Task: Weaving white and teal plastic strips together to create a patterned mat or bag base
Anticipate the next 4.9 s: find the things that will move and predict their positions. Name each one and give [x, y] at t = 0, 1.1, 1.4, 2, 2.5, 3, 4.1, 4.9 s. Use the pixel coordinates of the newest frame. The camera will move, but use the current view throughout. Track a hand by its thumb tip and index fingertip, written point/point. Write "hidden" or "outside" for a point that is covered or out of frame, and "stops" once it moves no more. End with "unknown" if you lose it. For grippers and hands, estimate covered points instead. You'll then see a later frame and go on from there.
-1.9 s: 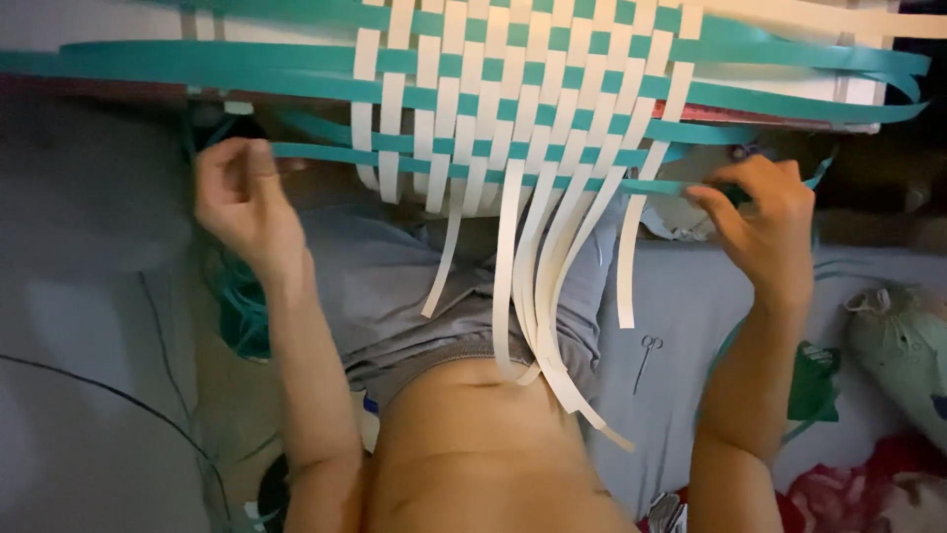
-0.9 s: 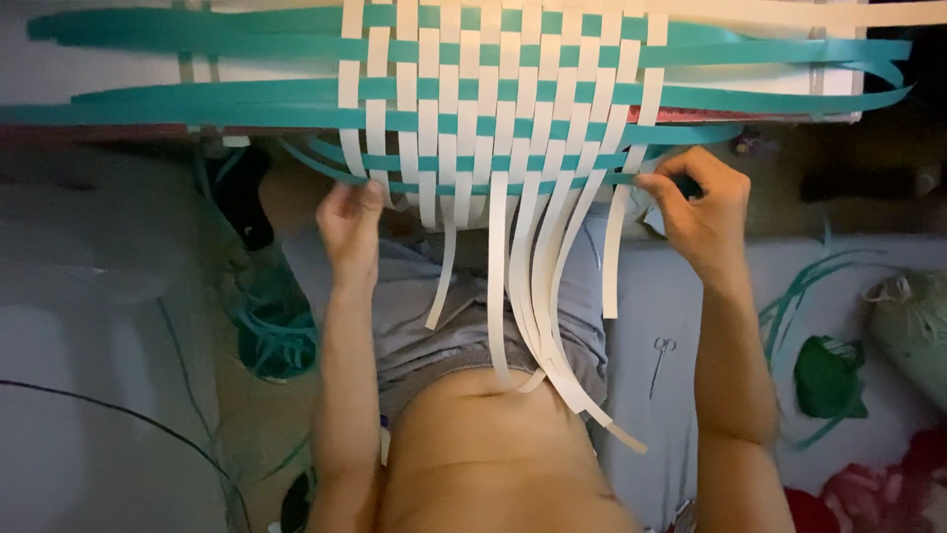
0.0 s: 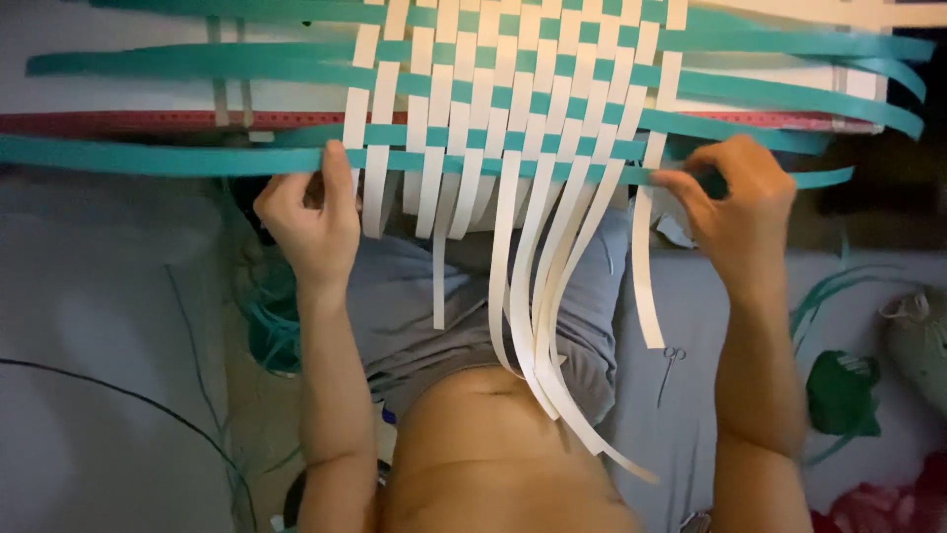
white and teal woven mat: [511, 67] [498, 68] [502, 47] outside [501, 15] [502, 39] [521, 25] outside
teal plastic strip: [488, 166] [479, 178] [482, 165] [491, 113] [480, 147] [484, 165] [503, 123] [505, 130]
left hand: [336, 150]/[348, 194] [296, 155]/[291, 137] [277, 139]/[272, 120] [215, 32]/[240, 48] [192, 70]/[160, 56] [158, 122]/[81, 117] [123, 44]/outside [146, 68]/outside
right hand: [652, 173]/[686, 167] [628, 174]/[681, 124] [744, 140]/[718, 132] [891, 19]/[862, 5] [867, 41]/[850, 8] [706, 92]/[684, 114] [682, 95]/[686, 81] [772, 119]/[736, 95]

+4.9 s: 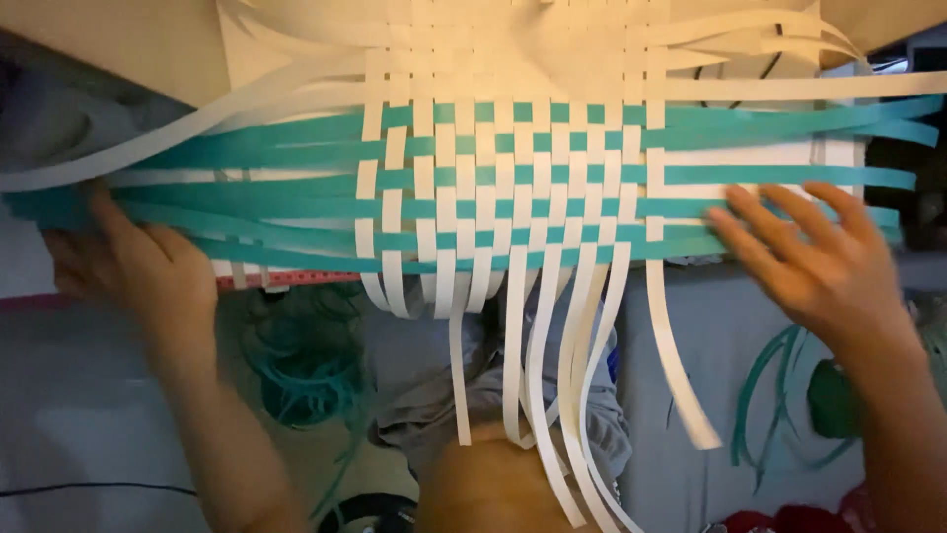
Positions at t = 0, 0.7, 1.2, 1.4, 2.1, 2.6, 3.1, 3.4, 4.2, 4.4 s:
left hand: [141, 238]/[97, 171] [104, 228]/[79, 177] [358, 215]/[357, 175] [342, 202]/[354, 170] [336, 174]/[345, 134] [351, 169]/[355, 130] [331, 150]/[355, 124] [350, 120]/[357, 116] [372, 166]/[406, 137] [377, 169]/[409, 134]
right hand: [749, 218]/[714, 206] [826, 195]/[827, 123] [800, 263]/[798, 149] [716, 163]/[734, 131] [682, 158]/[674, 117] [670, 155]/[686, 119] [660, 147]/[694, 125] [664, 140]/[701, 128] [582, 152]/[582, 139] [580, 145]/[579, 133]

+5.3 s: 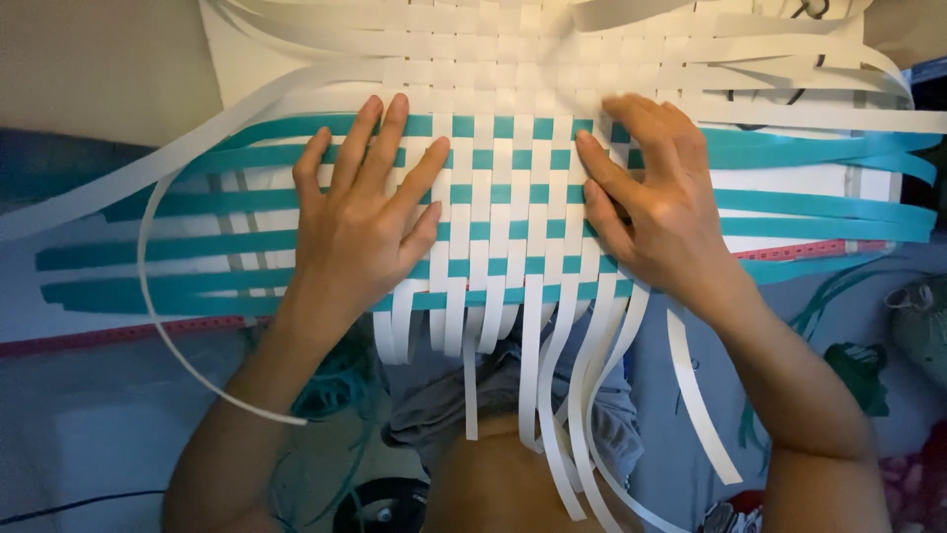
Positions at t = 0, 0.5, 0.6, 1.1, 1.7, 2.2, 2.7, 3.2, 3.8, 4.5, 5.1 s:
left hand: [435, 199]/[443, 143] [429, 187]/[444, 130] [438, 196]/[453, 140] [439, 210]/[454, 166] [442, 203]/[452, 140] [542, 323]/[565, 274] [532, 320]/[563, 278] [518, 322]/[539, 299] [505, 332]/[534, 300] [506, 336]/[536, 304] [425, 274]/[439, 286]
right hand: [586, 181]/[580, 144] [569, 208]/[562, 192] [570, 199]/[564, 185] [571, 188]/[562, 169] [563, 226]/[549, 198] [550, 222]/[545, 205] [538, 192]/[539, 176] [538, 236]/[524, 211] [512, 240]/[509, 217] [516, 220]/[513, 189] [502, 304]/[484, 272]

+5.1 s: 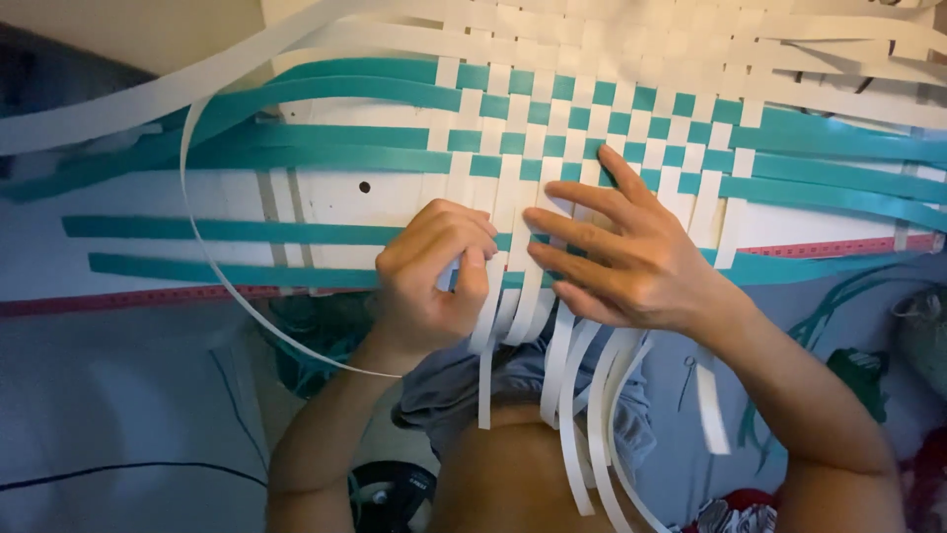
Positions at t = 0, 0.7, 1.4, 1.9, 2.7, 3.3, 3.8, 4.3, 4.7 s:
left hand: [482, 249]/[492, 263] [539, 291]/[555, 271] [546, 266]/[574, 232] stops
right hand: [554, 285]/[534, 253] [560, 213]/[552, 185] [622, 240]/[636, 215] [672, 239]/[679, 208] [841, 238]/[859, 200] [882, 228]/[901, 162] [752, 251]/[758, 216] [748, 244]/[747, 216] [764, 229]/[750, 208]

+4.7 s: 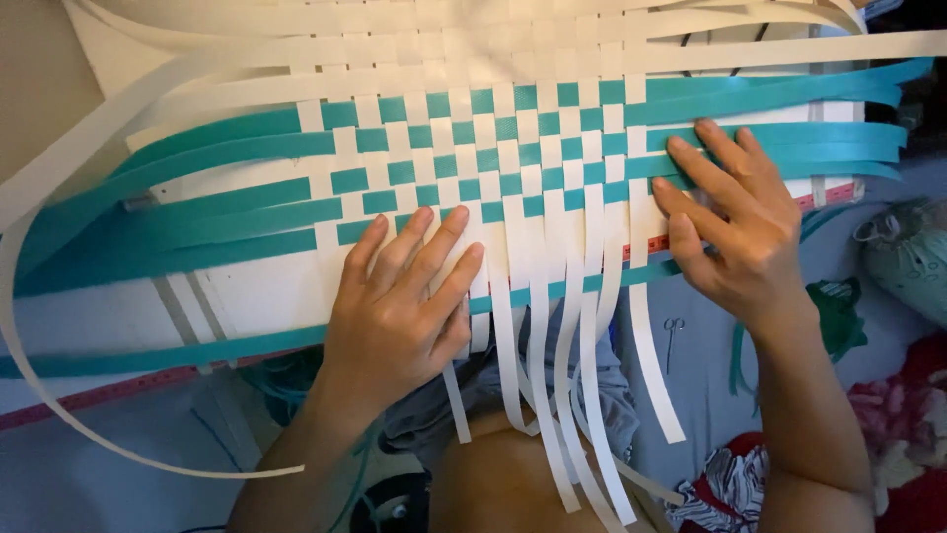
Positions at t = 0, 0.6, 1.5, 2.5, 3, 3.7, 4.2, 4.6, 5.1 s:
left hand: [467, 292]/[480, 250] [495, 279]/[521, 226] [548, 259]/[576, 198] [513, 253]/[528, 210] stops
right hand: [675, 208]/[660, 187] [654, 203]/[651, 166] [640, 226]/[614, 205] [636, 221]/[613, 201] [634, 202]/[621, 172] [634, 150]/[606, 149] [623, 118]/[607, 82] [603, 81]/[598, 23] [604, 60]/[598, 2]

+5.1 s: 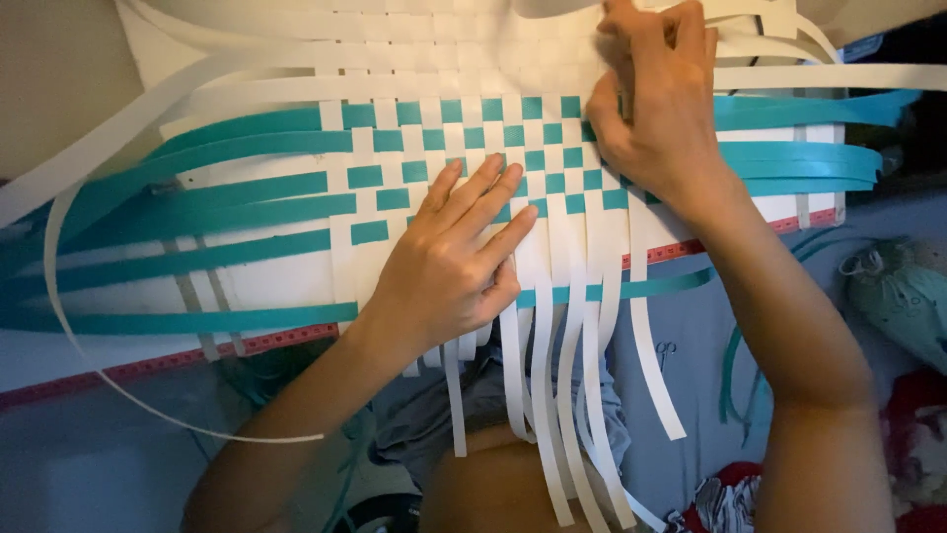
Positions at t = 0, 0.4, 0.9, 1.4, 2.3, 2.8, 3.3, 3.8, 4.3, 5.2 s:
teal plastic strip: [491, 302] [491, 302] [491, 302] [491, 302] [491, 302] [491, 302] [496, 288] [498, 273] [499, 269] [490, 265]
left hand: [516, 251]/[535, 211] [517, 250]/[535, 210] [518, 250]/[537, 209] [519, 249]/[539, 209] [528, 260]/[559, 208] [543, 260]/[572, 218] [541, 271]/[570, 222] [539, 272]/[567, 220] [535, 260]/[562, 210] [435, 318]/[457, 286]
right hand: [610, 77]/[606, 23] [617, 79]/[617, 20] [691, 163]/[647, 136] [681, 184]/[636, 161] [627, 217]/[614, 199] [641, 304]/[670, 273] [657, 245]/[651, 238] [671, 218]/[648, 199] [614, 258]/[601, 239] [573, 276]/[563, 242]

